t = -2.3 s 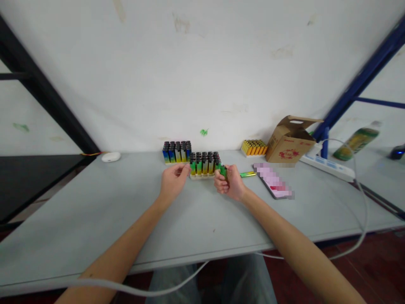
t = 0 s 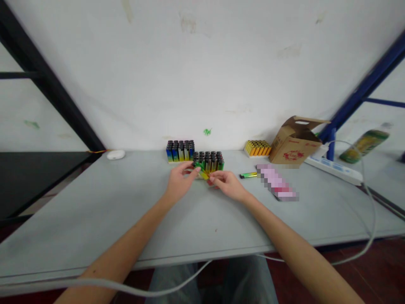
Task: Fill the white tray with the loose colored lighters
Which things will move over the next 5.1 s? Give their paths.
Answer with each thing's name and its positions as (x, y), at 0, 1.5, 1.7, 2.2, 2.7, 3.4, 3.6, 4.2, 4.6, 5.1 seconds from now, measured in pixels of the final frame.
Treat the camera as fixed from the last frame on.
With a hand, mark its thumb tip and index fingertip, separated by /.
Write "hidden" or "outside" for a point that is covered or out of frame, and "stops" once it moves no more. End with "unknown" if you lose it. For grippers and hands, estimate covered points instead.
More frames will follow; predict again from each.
green-yellow lighter: (249, 175) (249, 175) (249, 175) (242, 170) (237, 160) (229, 166) (228, 168) (229, 168) (232, 168) (234, 169)
right hand: (209, 180)/(208, 182) (241, 172)/(231, 169) (252, 176)/(243, 169) (241, 172)/(241, 169) (242, 152)/(237, 158) (230, 168)/(231, 170) (228, 169)/(228, 171) (233, 156)/(231, 174) (234, 157)/(236, 174) (234, 159)/(238, 173)

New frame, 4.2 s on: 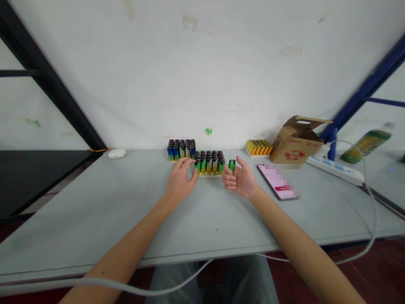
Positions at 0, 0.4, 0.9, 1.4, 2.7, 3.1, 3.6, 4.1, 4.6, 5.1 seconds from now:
green-yellow lighter: (232, 167) (235, 167) (237, 168) (231, 169) (228, 170) (229, 168) (222, 172) (220, 172) (218, 169) (217, 166)
right hand: (234, 155)/(232, 173) (235, 156)/(237, 174) (235, 158)/(239, 173) (230, 164)/(233, 174) (226, 170)/(219, 166) (230, 164)/(219, 164) (218, 175)/(219, 171) (218, 175)/(216, 170) (217, 171)/(217, 166) (219, 167)/(215, 160)

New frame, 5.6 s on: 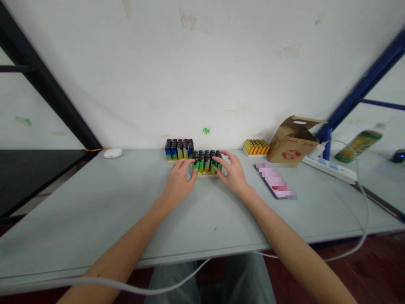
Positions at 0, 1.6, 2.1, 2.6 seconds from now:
left hand: (194, 169)/(195, 162) (191, 178)/(195, 167) (192, 175)/(192, 163) (192, 176)/(196, 170)
right hand: (218, 169)/(213, 159) (217, 180)/(216, 161) (215, 177)/(216, 159) (214, 177)/(215, 160)

